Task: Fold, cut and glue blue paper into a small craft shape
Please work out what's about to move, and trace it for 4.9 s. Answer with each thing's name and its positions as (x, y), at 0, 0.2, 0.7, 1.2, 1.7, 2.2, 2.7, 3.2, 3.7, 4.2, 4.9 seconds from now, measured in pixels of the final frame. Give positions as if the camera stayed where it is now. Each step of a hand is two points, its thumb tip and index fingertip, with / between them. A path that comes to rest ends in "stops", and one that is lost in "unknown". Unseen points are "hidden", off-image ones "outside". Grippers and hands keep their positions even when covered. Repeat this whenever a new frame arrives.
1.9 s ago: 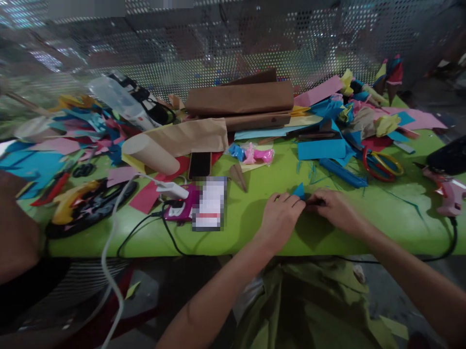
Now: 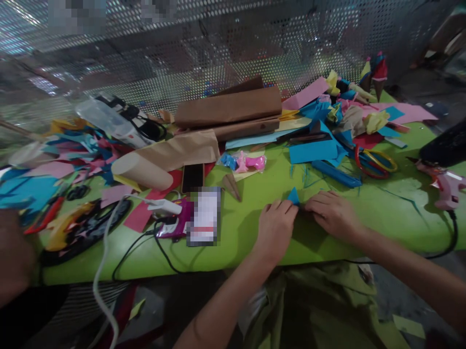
left hand: (292, 214)/(297, 213) (292, 213)/(296, 212) (293, 214)/(295, 213) (292, 213)/(295, 213) (278, 209)/(281, 206) (293, 211)/(293, 211) (289, 207)/(293, 207) (283, 208)/(288, 202) (286, 203)/(292, 203) (289, 199)/(293, 196) (296, 191)/(298, 191)
right hand: (311, 209)/(306, 213) (311, 208)/(305, 213) (310, 206)/(302, 208) (309, 206)/(303, 211) (303, 205)/(302, 208) (306, 203)/(303, 207) (308, 203)/(303, 207) (305, 201)/(302, 204) stops

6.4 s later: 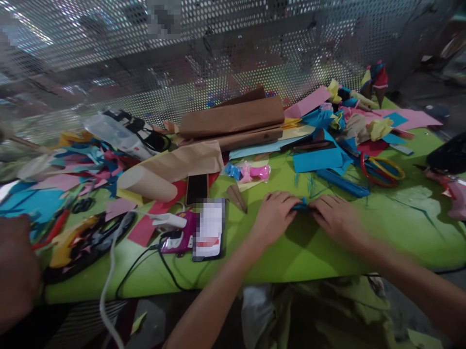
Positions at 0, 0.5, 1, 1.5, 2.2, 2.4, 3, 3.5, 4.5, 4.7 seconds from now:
small folded blue paper craft piece: (302, 205) (309, 195) (307, 198) (304, 198) (309, 198) (309, 199) (301, 203) (296, 214) stops
left hand: (295, 210)/(300, 202) (317, 208)/(319, 201) (316, 201)/(311, 195) (312, 199)/(305, 193) (308, 199)/(300, 187) (299, 197)/(296, 186) (300, 203)/(291, 189) (294, 211)/(294, 205) (295, 223)/(295, 217) (297, 229)/(297, 223)
right hand: (314, 209)/(312, 209) (322, 205)/(320, 199) (322, 208)/(317, 203) (319, 208)/(315, 202) (325, 206)/(317, 203) (326, 206)/(318, 204) (318, 213)/(308, 209) (312, 220)/(306, 222) (308, 218)/(308, 222) (308, 218)/(307, 222)

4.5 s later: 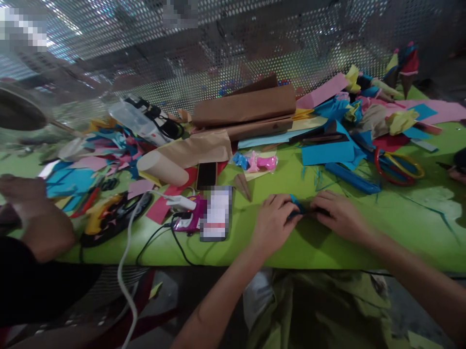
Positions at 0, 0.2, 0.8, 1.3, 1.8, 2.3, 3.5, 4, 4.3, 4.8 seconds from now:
left hand: (298, 214)/(299, 209) (299, 220)/(300, 214) (299, 217)/(302, 218) (297, 216)/(303, 211) (298, 214)/(301, 215) (296, 214)/(300, 209) (289, 210)/(293, 207) (288, 206)/(293, 208) (290, 205)/(295, 203) (292, 207)/(297, 203)
right hand: (312, 211)/(312, 215) (312, 210)/(311, 215) (316, 210)/(310, 212) (316, 209)/(311, 212) (315, 209)/(311, 212) (316, 209)/(311, 212) (309, 205)/(309, 208) (310, 207)/(304, 207) (311, 204)/(307, 207) (312, 204)/(308, 207)

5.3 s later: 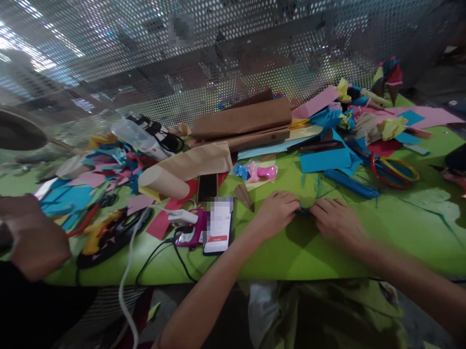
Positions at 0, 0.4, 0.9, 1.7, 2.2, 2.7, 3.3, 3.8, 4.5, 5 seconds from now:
small folded blue paper craft piece: (302, 210) (303, 208) (302, 206) (303, 204) (305, 204) (312, 202) (319, 195) (317, 187) (316, 190) (314, 191)
left hand: (295, 213)/(300, 212) (297, 210)/(299, 209) (297, 208)/(299, 208) (294, 205)/(302, 202) (296, 204)/(304, 198) (304, 207)/(313, 197) (308, 201)/(317, 192) (314, 189)/(319, 185) (311, 195)/(311, 193) (310, 194)/(310, 191)
right hand: (316, 213)/(313, 216) (316, 213)/(313, 215) (318, 211)/(314, 216) (316, 208)/(313, 210) (315, 205)/(314, 207) (319, 202)/(321, 206) (324, 191)/(326, 199) (323, 187)/(321, 187) (325, 185)/(318, 186) (323, 191)/(320, 191)

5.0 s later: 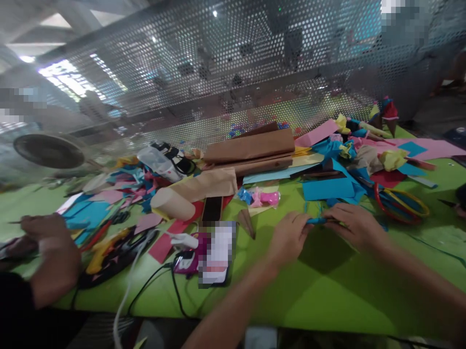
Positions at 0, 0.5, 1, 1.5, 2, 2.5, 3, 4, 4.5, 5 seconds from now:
small folded blue paper craft piece: (316, 221) (318, 221) (316, 221) (315, 221) (309, 220) (284, 204) (315, 216) (312, 219) (318, 220) (313, 213)
left hand: (311, 225)/(312, 221) (314, 225)/(312, 222) (313, 225)/(310, 226) (312, 224)/(309, 224) (312, 227)/(309, 215) (284, 201)/(286, 201) (318, 223)/(321, 214) (308, 213)/(311, 214) (313, 218)/(313, 215) (306, 214)/(307, 206)
right hand: (325, 222)/(323, 222) (325, 224)/(324, 223) (324, 224)/(325, 225) (323, 222)/(326, 225) (324, 222)/(319, 216) (340, 203)/(337, 194) (322, 217)/(321, 213) (321, 222)/(323, 225) (328, 211)/(328, 220) (326, 215)/(327, 210)

